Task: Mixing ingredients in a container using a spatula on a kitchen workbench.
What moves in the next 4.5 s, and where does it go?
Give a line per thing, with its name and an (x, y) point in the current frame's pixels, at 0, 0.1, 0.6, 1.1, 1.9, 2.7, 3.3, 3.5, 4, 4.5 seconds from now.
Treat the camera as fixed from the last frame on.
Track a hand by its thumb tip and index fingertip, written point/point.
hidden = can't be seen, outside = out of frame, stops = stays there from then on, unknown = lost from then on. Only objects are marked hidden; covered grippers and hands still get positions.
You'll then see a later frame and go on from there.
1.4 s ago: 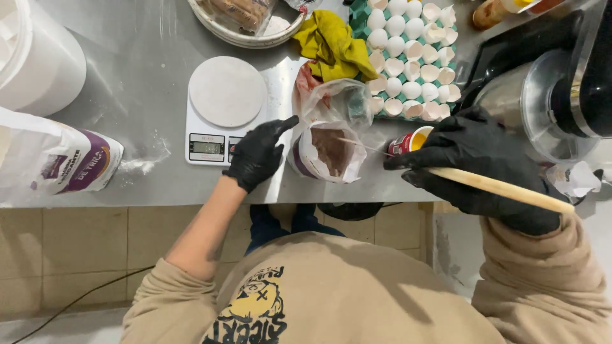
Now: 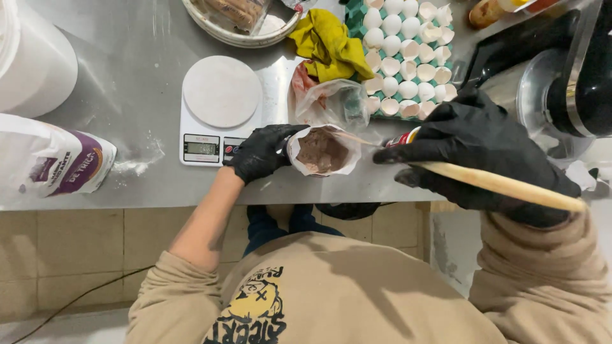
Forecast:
wooden-handled metal spatula: (457, 173) (426, 153) (359, 112) (400, 151) (375, 115) (403, 148) (395, 129) (424, 151) (385, 135) (409, 137)
left hand: (294, 163)/(307, 131) (293, 162)/(305, 126) (310, 168)/(291, 112) (304, 162)/(301, 122) (303, 163)/(298, 124) (303, 168)/(297, 123) (305, 163)/(292, 128) (306, 167)/(290, 125) (309, 167)/(300, 133) (311, 164)/(291, 132)
right hand: (403, 180)/(379, 155) (390, 163)/(369, 145) (346, 134)/(336, 125) (379, 177)/(353, 163) (355, 130)/(345, 129) (372, 153)/(365, 143) (370, 132)/(362, 133) (377, 143)/(371, 146) (357, 138)/(353, 145) (380, 132)/(367, 135)

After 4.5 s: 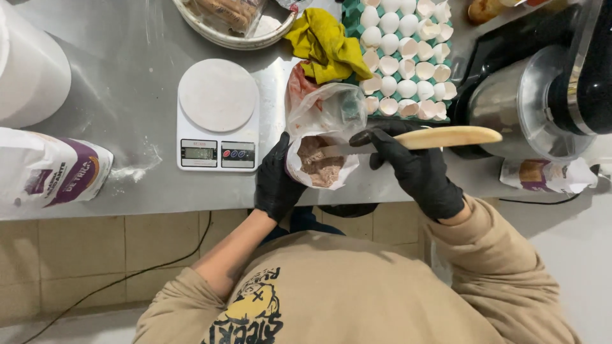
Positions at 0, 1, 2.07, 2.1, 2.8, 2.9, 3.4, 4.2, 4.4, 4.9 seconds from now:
wooden-handled metal spatula: (409, 140) (398, 137) (402, 144) (404, 143) (401, 143) (398, 152) (443, 176) (404, 157) (450, 177) (399, 152)
left hand: (310, 167)/(289, 135) (315, 175)/(284, 143) (320, 180)/(301, 138) (321, 179)/(301, 139) (320, 185)/(308, 137) (322, 185)/(309, 141) (316, 182)/(294, 126) (324, 179)/(299, 139) (309, 189)/(294, 128) (319, 187)/(307, 143)
right hand: (379, 136)/(366, 139) (373, 132)/(361, 133) (375, 145)/(364, 145) (376, 143)/(364, 146) (377, 153)/(368, 145) (374, 151)/(362, 149) (393, 163)/(384, 162) (373, 156)/(358, 156) (395, 160)/(386, 160) (370, 151)/(357, 155)

